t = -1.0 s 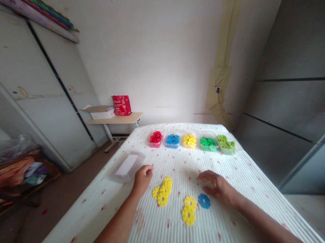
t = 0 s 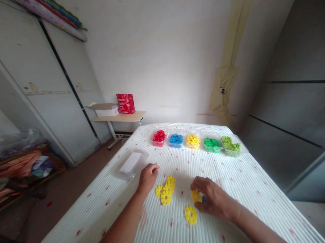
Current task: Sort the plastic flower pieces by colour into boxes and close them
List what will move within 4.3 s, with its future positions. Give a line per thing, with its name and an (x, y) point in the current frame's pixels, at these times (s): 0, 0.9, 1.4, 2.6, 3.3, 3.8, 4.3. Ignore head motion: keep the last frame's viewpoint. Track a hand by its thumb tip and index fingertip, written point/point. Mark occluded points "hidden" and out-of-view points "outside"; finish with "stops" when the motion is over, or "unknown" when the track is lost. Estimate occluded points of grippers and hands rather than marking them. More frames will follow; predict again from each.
yellow plastic flower piece: (196, 196) (193, 138) hidden hidden hidden hidden hidden
left hand: (155, 170)/(159, 169) (155, 170)/(159, 169) (155, 171)/(159, 170) (206, 210)/(203, 202) (168, 158)/(169, 155) (153, 170)/(156, 168) (152, 171)/(156, 169)
right hand: (200, 204)/(192, 193) (194, 142)/(190, 136) (204, 164)/(203, 167) (211, 169)/(210, 172) (210, 169)/(209, 172) (165, 205)/(166, 183) (170, 202)/(167, 192)

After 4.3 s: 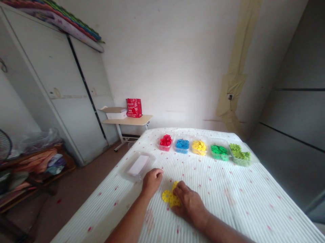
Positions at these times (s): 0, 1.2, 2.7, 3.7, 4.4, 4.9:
bunch of yellow flower pieces: (170, 198) (170, 198) (194, 145) hidden hidden hidden
clear box of red pieces: (166, 142) (166, 142) (166, 142) (166, 142) (167, 161) (177, 186)
left hand: (159, 175)/(163, 173) (159, 175)/(164, 173) (159, 174)/(163, 173) (163, 151)/(166, 144) (166, 169)/(167, 172) (142, 173)/(137, 159)
right hand: (177, 207)/(174, 197) (181, 169)/(181, 161) (191, 148)/(193, 143) (205, 178)/(207, 182) stops

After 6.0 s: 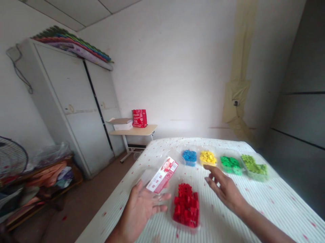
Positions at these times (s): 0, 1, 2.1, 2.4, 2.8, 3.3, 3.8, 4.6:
clear box of red pieces: (186, 207) (186, 207) (185, 207) (195, 212) outside (293, 234) stops
clear box of blue pieces: (189, 157) (189, 157) (189, 157) (189, 157) (189, 157) (189, 157) (188, 159) (184, 203)
clear lid with label: (162, 175) (185, 200) (183, 201) (192, 204) (295, 234) (295, 229) stops
left hand: (142, 181)/(163, 181) (171, 207)/(171, 201) (175, 186)/(177, 192) (181, 190)/(184, 193) (201, 204)/(203, 197) (147, 197)/(141, 181) (145, 196)/(142, 182) (141, 190)/(138, 179)
right hand: (209, 180)/(204, 168) (193, 178)/(193, 182) (193, 180)/(195, 182) (199, 182)/(202, 184) (285, 203)/(293, 212) (228, 170)/(224, 164) (187, 167)/(187, 163) (191, 189)/(191, 189)

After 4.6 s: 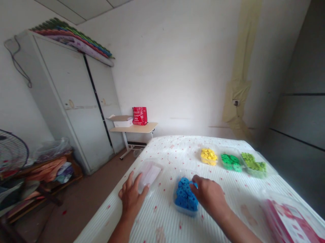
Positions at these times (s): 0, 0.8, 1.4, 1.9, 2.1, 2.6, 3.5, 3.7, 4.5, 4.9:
clear box of blue pieces: (186, 196) (188, 197) (188, 197) (188, 195) (188, 196) (188, 196) (193, 201) (209, 204) (239, 211) (239, 211)
clear lid with label: (149, 175) (182, 189) (187, 189) (188, 189) (188, 189) (187, 190) (193, 192) (208, 197) (241, 207) (241, 207)
left hand: (144, 184)/(141, 174) (168, 190)/(168, 186) (174, 193)/(174, 189) (177, 184)/(174, 191) (176, 185)/(174, 190) (174, 186)/(174, 191) (183, 190)/(183, 190) (194, 194)/(195, 192) (164, 182)/(162, 171) (153, 189)/(148, 176)
right hand: (194, 184)/(194, 184) (193, 168)/(188, 166) (196, 172)/(194, 173) (193, 169)/(196, 174) (193, 170)/(195, 174) (193, 171)/(194, 176) (197, 174)/(195, 177) (209, 177)/(205, 177) (222, 159)/(215, 157) (206, 159)/(204, 159)

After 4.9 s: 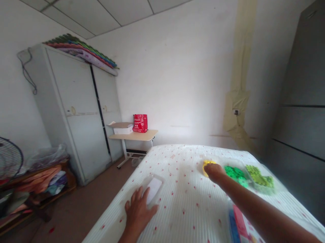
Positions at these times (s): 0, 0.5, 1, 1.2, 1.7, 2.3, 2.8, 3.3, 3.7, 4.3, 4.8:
clear box of yellow pieces: (209, 167) (201, 187) (191, 220) (193, 217) (193, 217) (193, 216) (192, 217) (193, 217) (196, 217) (195, 217) (213, 219)
clear lid with label: (152, 190) (150, 188) (153, 182) (156, 182) (172, 195) (192, 208) (192, 208) (194, 208) (195, 209) (195, 210) (211, 212)
left hand: (153, 206)/(147, 190) (148, 201)/(147, 185) (149, 193)/(150, 181) (144, 190)/(153, 182) (159, 190)/(167, 191) (175, 204)/(177, 211) (177, 205)/(176, 213) (177, 206)/(176, 194) (199, 229)/(195, 202) (198, 226)/(193, 201) (194, 209)/(192, 192)
right hand: (209, 171)/(207, 172) (198, 197)/(195, 193) (184, 210)/(181, 202) (180, 176)/(176, 164) (187, 172)/(185, 176) (204, 188)/(202, 191) (204, 191)/(205, 191) (204, 192)/(205, 192) (205, 193)/(203, 192) (205, 192)/(201, 192) (216, 190)/(213, 189)

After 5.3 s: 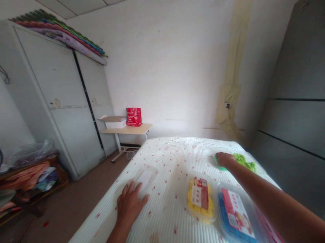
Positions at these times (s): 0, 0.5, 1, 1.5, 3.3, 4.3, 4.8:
clear box of green pieces: (220, 161) (206, 166) (169, 177) (169, 191) (161, 199) (162, 200) (169, 194)
clear lid with label: (144, 180) (141, 176) (132, 171) (149, 170) (161, 191) (161, 192) (168, 187)
left hand: (145, 195)/(140, 184) (139, 187)/(139, 180) (124, 188)/(124, 180) (133, 174)/(139, 175) (145, 197)/(150, 189) (151, 198)/(145, 188) (166, 205)/(161, 186)
right hand: (214, 163)/(214, 159) (202, 165)/(200, 163) (158, 188)/(160, 181) (166, 153)/(162, 148) (171, 176)/(175, 180) (178, 169)/(178, 167) (199, 213)/(194, 197)

